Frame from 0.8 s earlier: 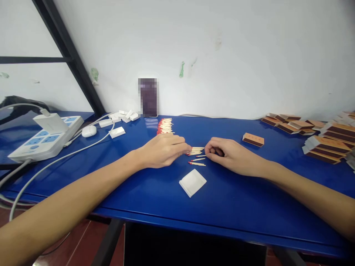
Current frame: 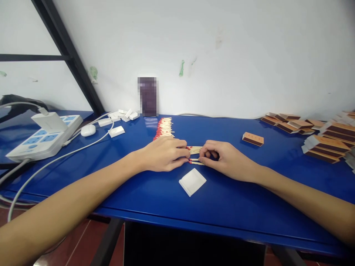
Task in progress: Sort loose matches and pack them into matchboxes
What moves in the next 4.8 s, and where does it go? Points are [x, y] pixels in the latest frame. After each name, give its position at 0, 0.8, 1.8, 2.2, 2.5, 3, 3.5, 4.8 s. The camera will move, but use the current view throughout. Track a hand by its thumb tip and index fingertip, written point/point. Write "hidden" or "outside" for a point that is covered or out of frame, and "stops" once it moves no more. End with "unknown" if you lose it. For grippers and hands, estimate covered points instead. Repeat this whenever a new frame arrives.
left hand: [187, 159]/[186, 159] [185, 155]/[187, 153] [185, 156]/[192, 158] [182, 152]/[188, 152] [184, 150]/[188, 151] [186, 151]/[188, 151] [181, 150]/[187, 151] [182, 152]/[188, 155]
right hand: [201, 157]/[204, 162] [200, 153]/[199, 156] [201, 155]/[200, 161] [203, 152]/[194, 154] [203, 152]/[195, 154] [202, 153]/[196, 156] [204, 152]/[195, 151] [202, 154]/[197, 159]

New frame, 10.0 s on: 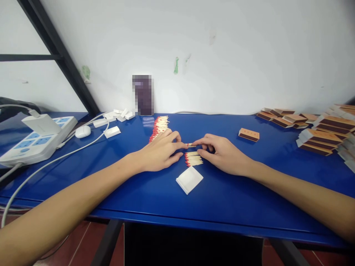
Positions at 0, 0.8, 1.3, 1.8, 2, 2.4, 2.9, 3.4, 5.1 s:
red-tipped match: hidden hidden hidden hidden [158, 151] [161, 152] [172, 155] hidden hidden
left hand: [182, 154]/[188, 149] [182, 154]/[187, 147] [182, 155]/[186, 147] [181, 152]/[191, 148] [161, 139]/[162, 140] [158, 151]/[158, 155] [169, 155]/[170, 157] [187, 142]/[187, 144] [157, 150]/[155, 146]
right hand: [199, 149]/[191, 147] [200, 146]/[191, 146] [202, 146]/[193, 148] [199, 148]/[190, 147] [198, 149]/[190, 146] [196, 150]/[187, 149] [196, 148]/[188, 148] [202, 143]/[193, 142] [200, 186]/[180, 160]

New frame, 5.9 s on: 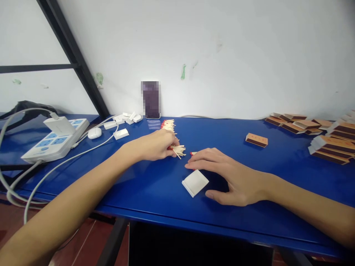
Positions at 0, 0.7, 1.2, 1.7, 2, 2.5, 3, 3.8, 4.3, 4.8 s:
white matchbox tray: [195, 183] [195, 191] stops
bunch of red-tipped matches: [177, 151] [198, 141] stops
red-tipped match: hidden hidden hidden hidden hidden hidden hidden [181, 150] [198, 146] [199, 145]
left hand: [176, 154]/[173, 155] [194, 144]/[194, 143] [195, 144]/[197, 137] [193, 139]/[197, 136] [191, 127]/[196, 129] [192, 129]/[199, 129] [176, 145]/[173, 143] [176, 150]/[173, 152] [191, 146]/[189, 148] [191, 154]/[192, 156]
right hand: [207, 193]/[187, 169] [197, 203]/[189, 188] [200, 147]/[200, 132] [198, 144]/[196, 138] [198, 143]/[195, 138] [199, 145]/[199, 143] [198, 143]/[200, 144] [202, 141]/[201, 143] [205, 145]/[204, 147] [204, 145]/[203, 148]

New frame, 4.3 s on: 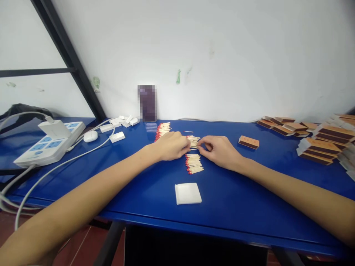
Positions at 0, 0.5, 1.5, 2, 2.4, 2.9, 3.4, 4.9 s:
left hand: [187, 148]/[185, 151] [187, 157]/[188, 158] [187, 152]/[186, 154] [187, 152]/[185, 154] [189, 157]/[187, 159] [187, 148]/[186, 148] [187, 148]/[187, 149] [183, 146]/[188, 147]
right hand: [200, 147]/[199, 149] [199, 147]/[198, 150] [203, 183]/[192, 160] [195, 175]/[197, 164] [203, 148]/[199, 146] [199, 148]/[198, 149] [200, 149]/[199, 151] [201, 148]/[192, 149]

